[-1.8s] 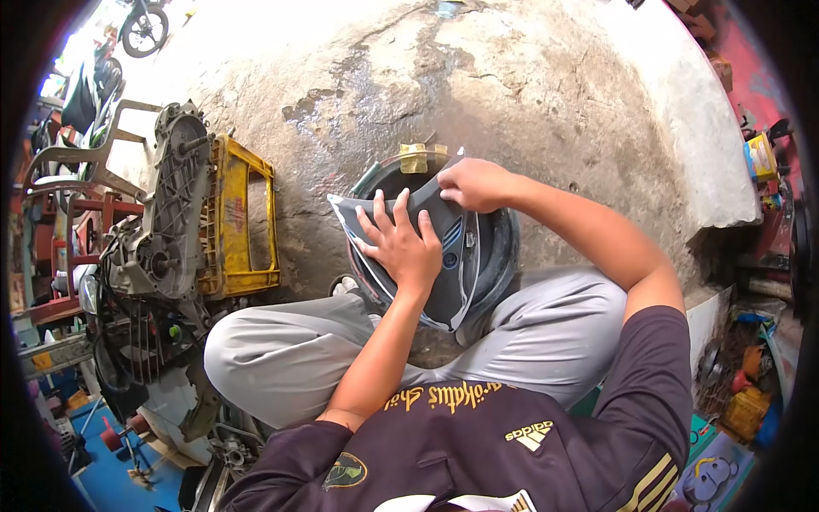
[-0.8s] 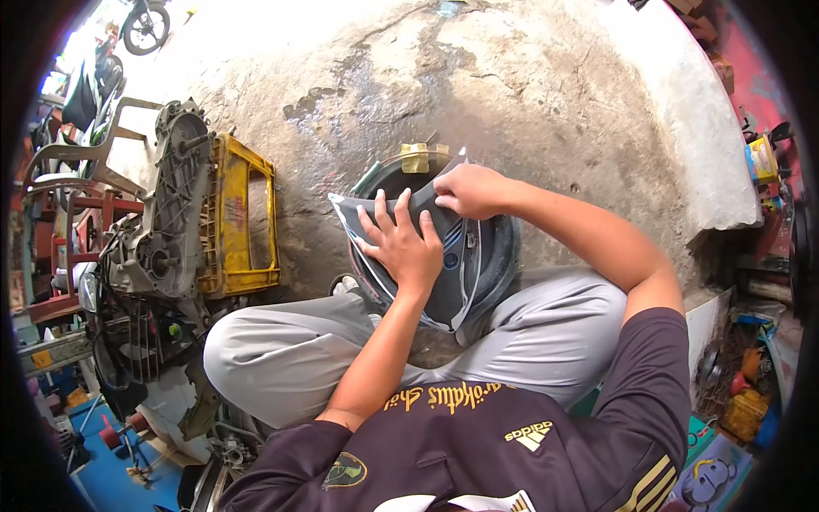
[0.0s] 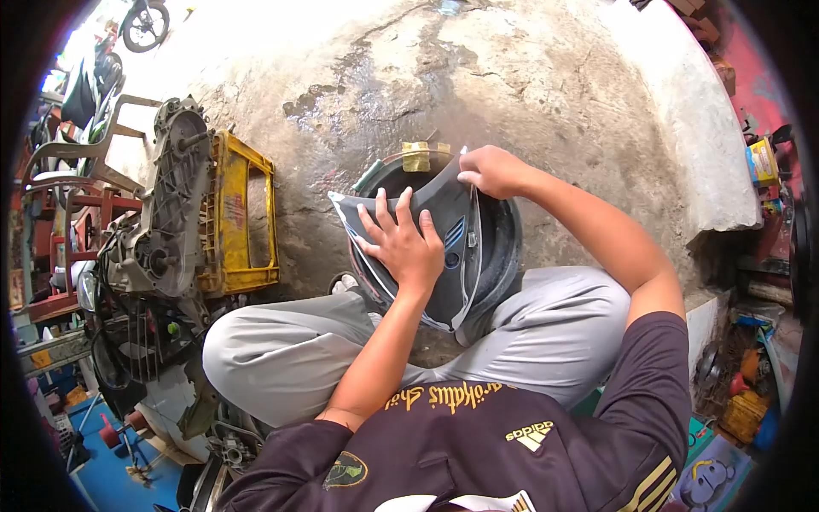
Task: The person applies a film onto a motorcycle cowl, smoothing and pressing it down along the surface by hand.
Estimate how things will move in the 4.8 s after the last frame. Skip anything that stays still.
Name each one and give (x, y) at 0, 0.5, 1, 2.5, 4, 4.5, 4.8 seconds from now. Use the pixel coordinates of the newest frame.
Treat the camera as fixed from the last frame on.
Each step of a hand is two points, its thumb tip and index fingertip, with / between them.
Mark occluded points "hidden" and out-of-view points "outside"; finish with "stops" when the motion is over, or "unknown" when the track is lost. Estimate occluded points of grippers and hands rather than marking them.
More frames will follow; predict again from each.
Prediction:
right hand: (458, 181)/(466, 177) (456, 188)/(463, 185) (457, 184)/(466, 181) (458, 209)/(470, 205) (455, 217)/(463, 211) (449, 215)/(459, 209) (442, 250)/(451, 241)

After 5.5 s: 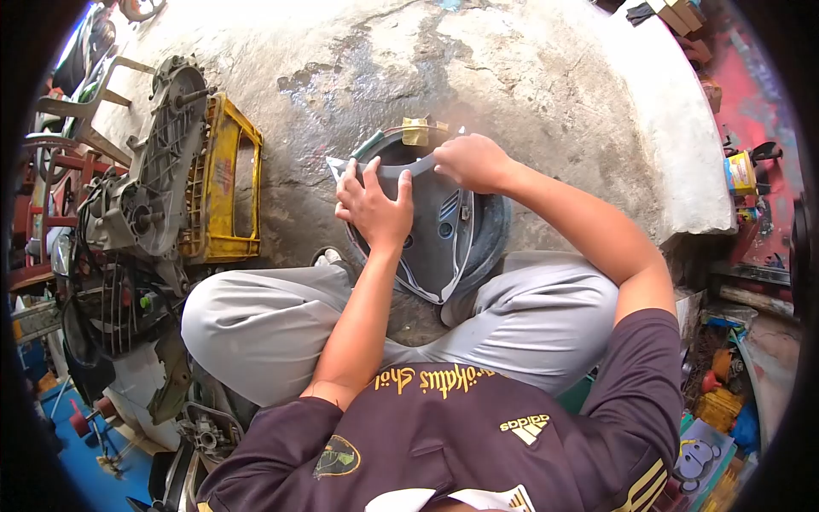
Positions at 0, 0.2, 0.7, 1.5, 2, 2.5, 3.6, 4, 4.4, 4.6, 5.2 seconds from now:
right hand: (438, 173)/(445, 167) (432, 197)/(439, 190) (436, 183)/(443, 178) (434, 174)/(444, 169) (441, 161)/(448, 157) (440, 154)/(450, 151) (431, 161)/(438, 159) (431, 156)/(438, 155) (411, 177)/(420, 173) (430, 153)/(439, 154) (422, 165)/(429, 162)

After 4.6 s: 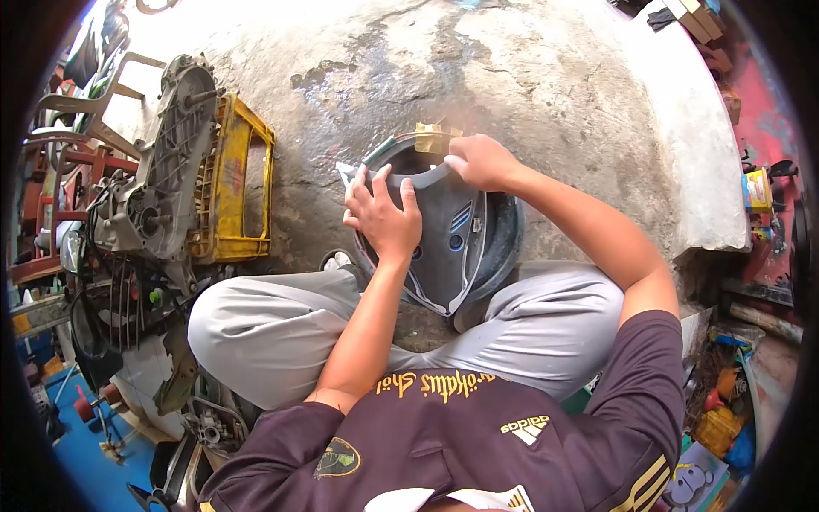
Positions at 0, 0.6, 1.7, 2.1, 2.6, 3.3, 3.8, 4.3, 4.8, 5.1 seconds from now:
right hand: (443, 163)/(452, 163) (434, 176)/(441, 172) (421, 195)/(431, 187) (420, 202)/(429, 193) (426, 200)/(438, 191) (425, 208)/(430, 195) (427, 199)/(438, 190) (428, 185)/(439, 178) (426, 201)/(433, 192) (427, 200)/(439, 192)

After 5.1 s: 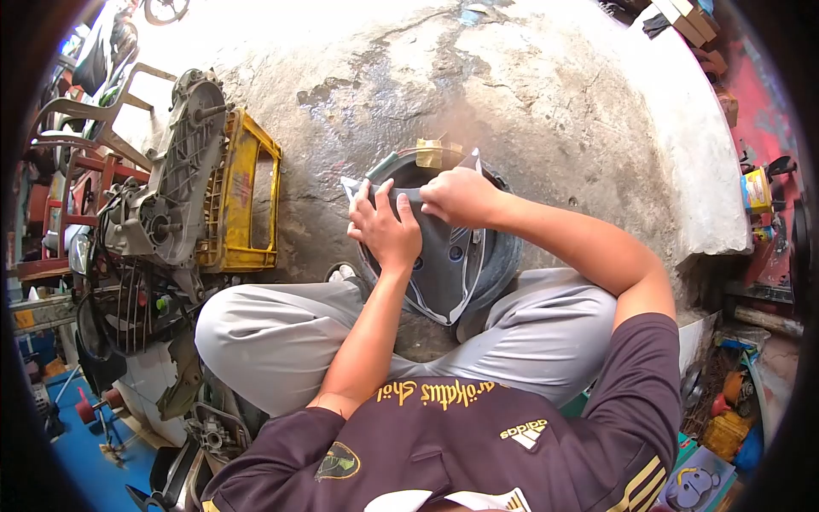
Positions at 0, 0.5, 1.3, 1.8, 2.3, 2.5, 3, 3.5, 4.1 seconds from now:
right hand: (427, 212)/(439, 204) (426, 231)/(436, 221) (433, 238)/(442, 229) (430, 214)/(438, 206) (433, 218)/(443, 210) (435, 224)/(444, 215) (434, 209)/(439, 197) (440, 211)/(446, 199) (439, 242)/(445, 231)

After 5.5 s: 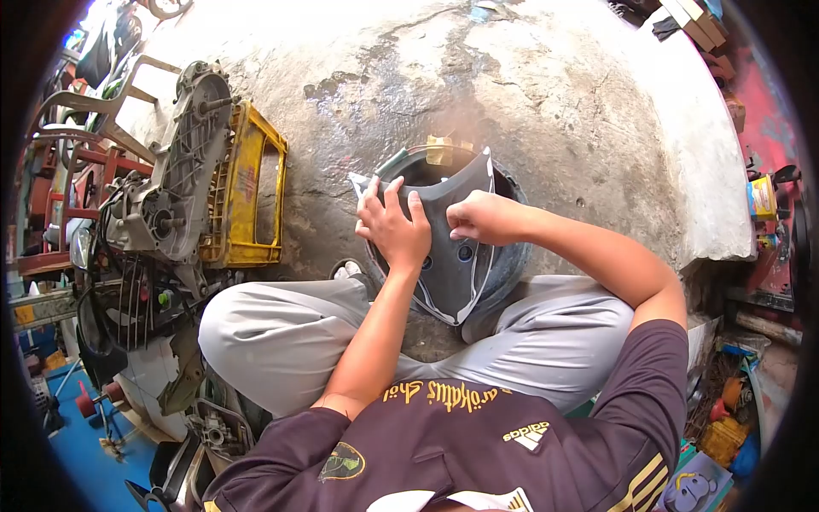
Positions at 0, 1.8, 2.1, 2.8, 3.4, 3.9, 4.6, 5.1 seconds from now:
right hand: (455, 233)/(463, 224) (467, 222)/(467, 216) (464, 197)/(471, 191) (458, 228)/(470, 222) (471, 206)/(477, 199) (469, 200)/(475, 195) (465, 235)/(469, 231) (461, 234)/(468, 228)

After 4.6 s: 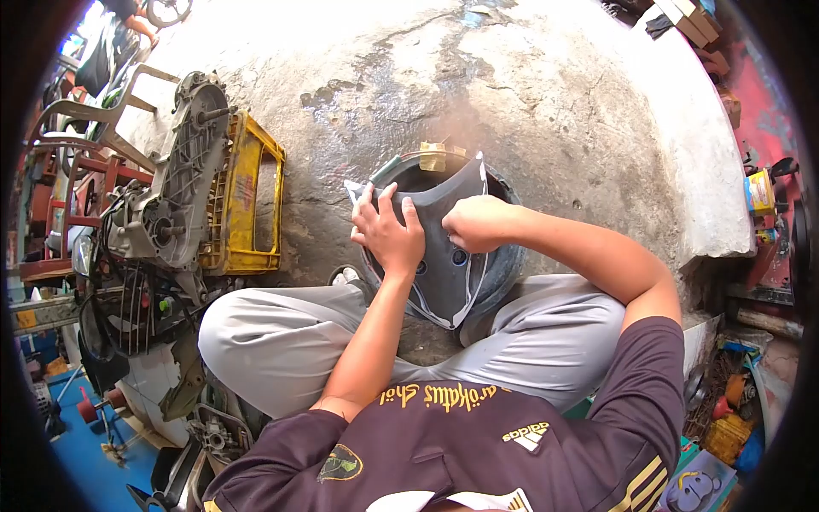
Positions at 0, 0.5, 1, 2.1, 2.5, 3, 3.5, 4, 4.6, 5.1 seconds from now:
right hand: (458, 239)/(462, 236) (454, 238)/(461, 233) (451, 220)/(459, 216) (436, 227)/(445, 221) (442, 225)/(449, 219) (449, 210)/(455, 205) (452, 206)/(460, 203) (453, 209)/(458, 205) (449, 209)/(458, 206) (470, 231)/(471, 229)

